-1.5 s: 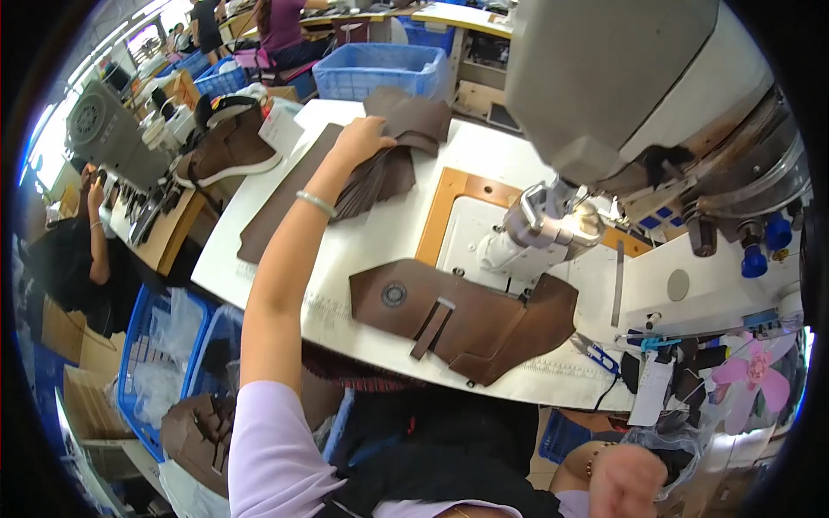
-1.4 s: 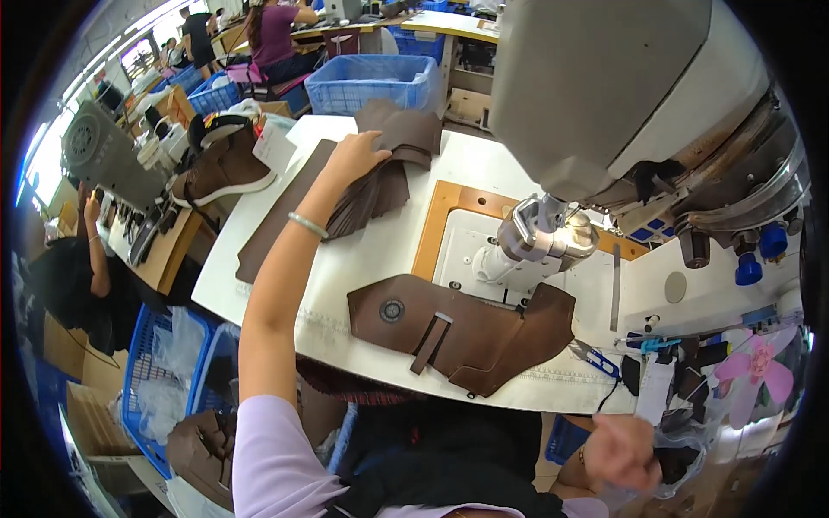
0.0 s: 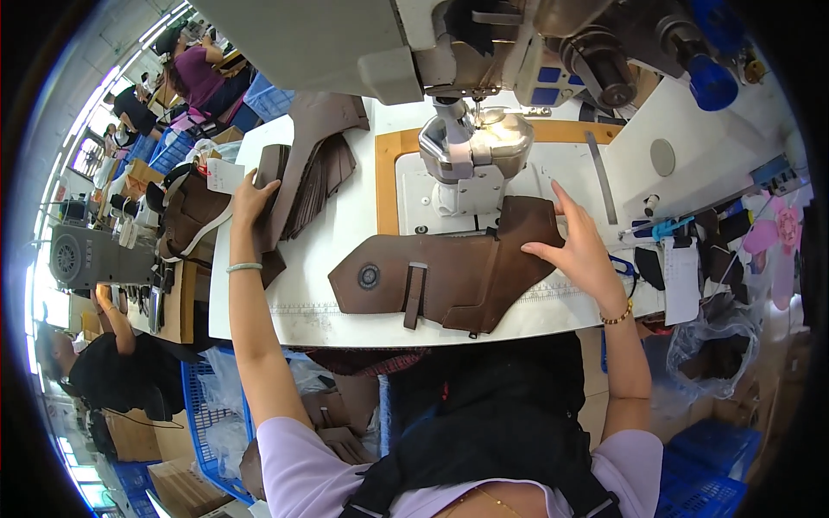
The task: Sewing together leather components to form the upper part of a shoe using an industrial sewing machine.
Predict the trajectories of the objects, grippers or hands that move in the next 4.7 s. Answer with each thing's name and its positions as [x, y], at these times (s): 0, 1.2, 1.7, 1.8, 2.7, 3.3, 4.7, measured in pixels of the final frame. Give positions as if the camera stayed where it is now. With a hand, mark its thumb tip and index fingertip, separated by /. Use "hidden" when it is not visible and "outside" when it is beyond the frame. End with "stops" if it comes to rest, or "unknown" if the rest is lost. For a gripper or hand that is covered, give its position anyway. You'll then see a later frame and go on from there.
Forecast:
brown leather shoe panel with round logo: [453, 276] [474, 238] [463, 261] [460, 258] [470, 259] [456, 259] [454, 260]
long curved brown leather strip: [268, 214] [358, 236] [396, 222] [394, 221] [401, 218] [393, 205] [392, 205]
left hand: [277, 180]/[254, 167] [454, 226]/[434, 191] [436, 187]/[411, 170] [445, 188]/[430, 153] [452, 231]/[459, 171] [445, 214]/[451, 156] [443, 216]/[462, 156]
right hand: [531, 244]/[554, 187] [508, 159]/[512, 157] [514, 136]/[510, 134] [512, 144]/[511, 140] [511, 163]/[514, 135] [516, 143]/[516, 124] [521, 155]/[526, 133]

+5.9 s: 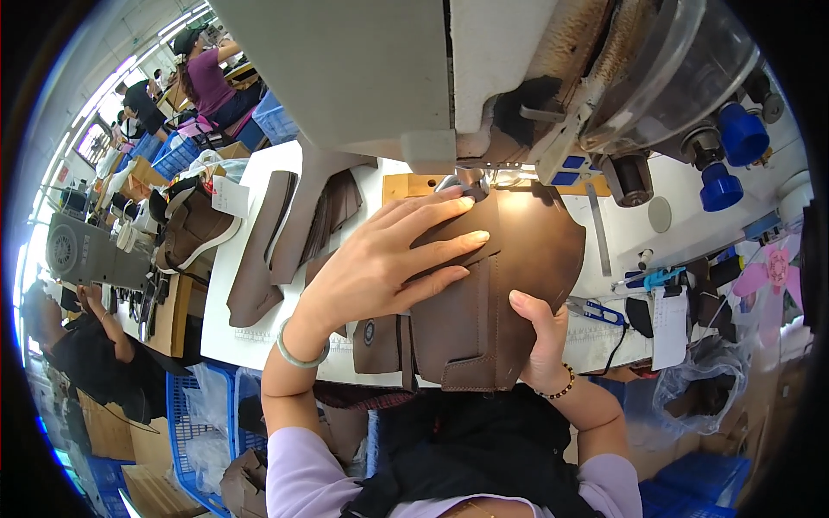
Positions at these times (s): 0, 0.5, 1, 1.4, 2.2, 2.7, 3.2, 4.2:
long curved brown leather strip: [395, 249] [391, 247] [397, 241] [395, 233] stops
left hand: [450, 274]/[479, 240] [450, 275]/[479, 244] [449, 273]/[476, 244] [446, 261]/[478, 234] [416, 266]/[475, 232] [418, 266]/[475, 234] [425, 269]/[472, 235] [418, 268]/[473, 239]
right hand: [514, 295]/[507, 278] [518, 286]/[500, 258] [509, 292]/[498, 259] [510, 277]/[499, 255] [510, 277]/[500, 250] [513, 276]/[502, 254] [512, 275]/[503, 252] [511, 275]/[501, 247]

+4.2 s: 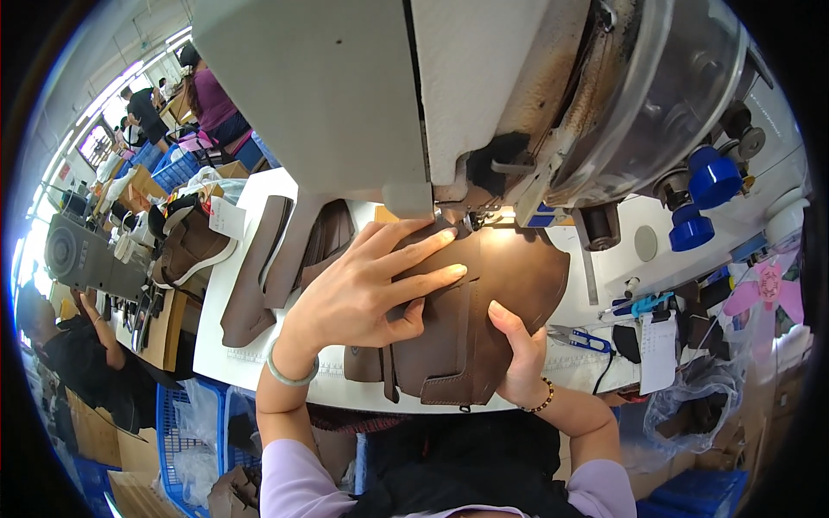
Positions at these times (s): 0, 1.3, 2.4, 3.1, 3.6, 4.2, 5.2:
brown leather shoe panel with round logo: [451, 332] [452, 320] [451, 321] [451, 306] [453, 305] [454, 306] [451, 297]
long curved brown leather strip: [378, 265] [379, 258] [379, 257] [375, 252] [370, 255] [372, 258] [363, 255]
left hand: [405, 300]/[456, 274] [408, 294]/[447, 267] [410, 298]/[449, 266] [407, 280]/[447, 247] [408, 276]/[448, 245] [408, 276]/[448, 247] [408, 267]/[446, 238]
right hand: [494, 308]/[486, 280] [495, 298]/[486, 274] [497, 297]/[486, 275] [495, 277]/[484, 267] [497, 272]/[485, 263] [499, 273]/[488, 262] [496, 266]/[489, 252]

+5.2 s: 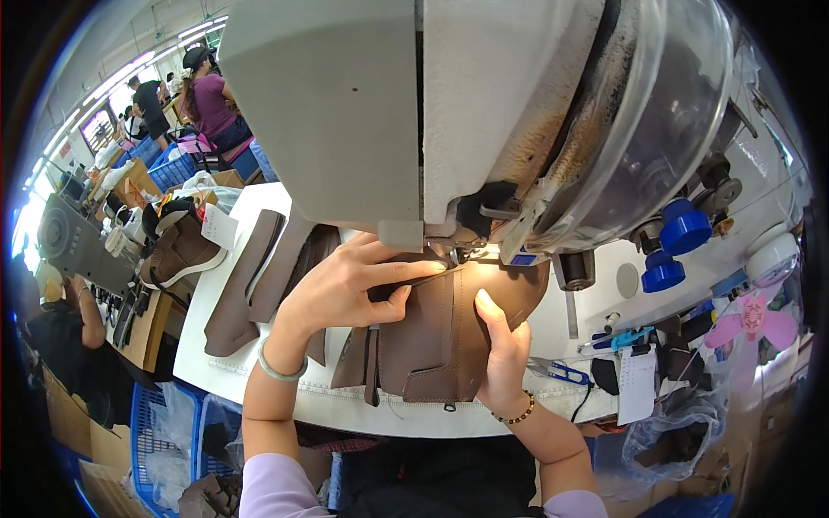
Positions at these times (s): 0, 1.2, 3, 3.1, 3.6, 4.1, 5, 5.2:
brown leather shoe panel with round logo: [435, 325] [438, 322] [439, 318] [432, 319] [432, 311] [434, 312] [474, 313] [479, 315]
long curved brown leather strip: [352, 278] [355, 281] [350, 305] [345, 305] [347, 306] [351, 310] [401, 346] [406, 345]
left hand: [395, 294]/[433, 268] [398, 293]/[433, 262] [402, 267]/[415, 249] [377, 246]/[390, 235] [380, 241]/[388, 233] [376, 253]/[402, 237] [415, 303]/[451, 282] [417, 300]/[453, 281]
right hand: [481, 298]/[474, 284] [484, 291]/[478, 283] [533, 289]/[525, 282] [560, 268]/[549, 267] [528, 241]/[530, 270] [652, 305]/[623, 333] [617, 340]/[636, 307] [500, 314]/[513, 290]

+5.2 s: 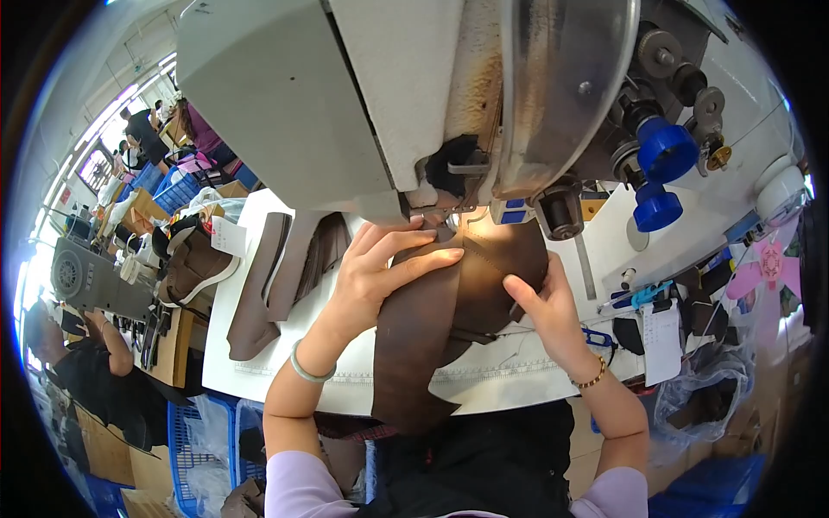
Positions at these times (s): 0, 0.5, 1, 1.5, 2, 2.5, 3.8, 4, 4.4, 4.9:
brown leather shoe panel with round logo: [486, 285] [507, 300] [508, 305] [519, 308] [521, 314] [502, 307] [506, 307] [513, 305] [505, 308] [508, 315]
long curved brown leather strip: [414, 324] [424, 340] [424, 357] [420, 381] [428, 382] [430, 374] [429, 350] [437, 352] [429, 348] [426, 348]
left hand: [421, 278]/[453, 253] [425, 284]/[458, 253] [429, 281]/[443, 238] [438, 287]/[454, 250] [450, 279]/[461, 255] [444, 279]/[454, 258] [446, 275]/[457, 256] [451, 275]/[462, 254] [447, 278]/[459, 254] [443, 280]/[456, 256]
right hand: [507, 281]/[519, 257] [520, 258]/[526, 240] [472, 241]/[506, 201] [469, 240]/[502, 202] [473, 241]/[505, 204] [748, 285]/[741, 268] unknown

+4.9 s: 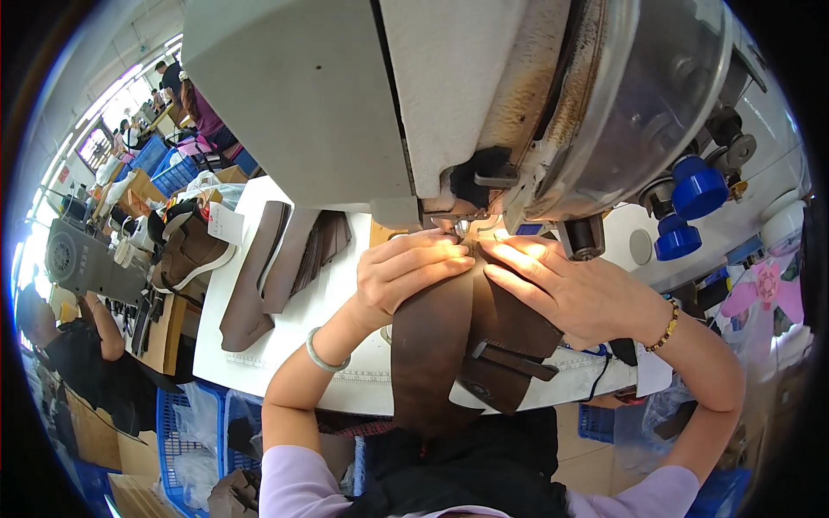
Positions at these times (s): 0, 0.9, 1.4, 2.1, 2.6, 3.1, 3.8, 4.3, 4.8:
brown leather shoe panel with round logo: [512, 321] [517, 322] [516, 323] [523, 325] [524, 321] [529, 320] [527, 316] [524, 313] [520, 313]
long curved brown leather strip: [427, 350] [431, 368] [426, 349] [428, 345] [430, 344] [436, 346] [433, 345] [431, 340] [424, 338]
left hand: [448, 282]/[463, 258] [443, 277]/[451, 239] [440, 285]/[464, 264] [446, 288]/[463, 268] [447, 287]/[463, 263] [450, 284]/[463, 260] [444, 281]/[464, 254] stops
right hand: [552, 301]/[493, 264] [575, 304]/[499, 276] [566, 309]/[506, 270] [542, 340]/[493, 266] [558, 333]/[494, 264] [563, 325]/[497, 261] [563, 312]/[496, 258] [560, 305]/[496, 252] [546, 313]/[492, 252]

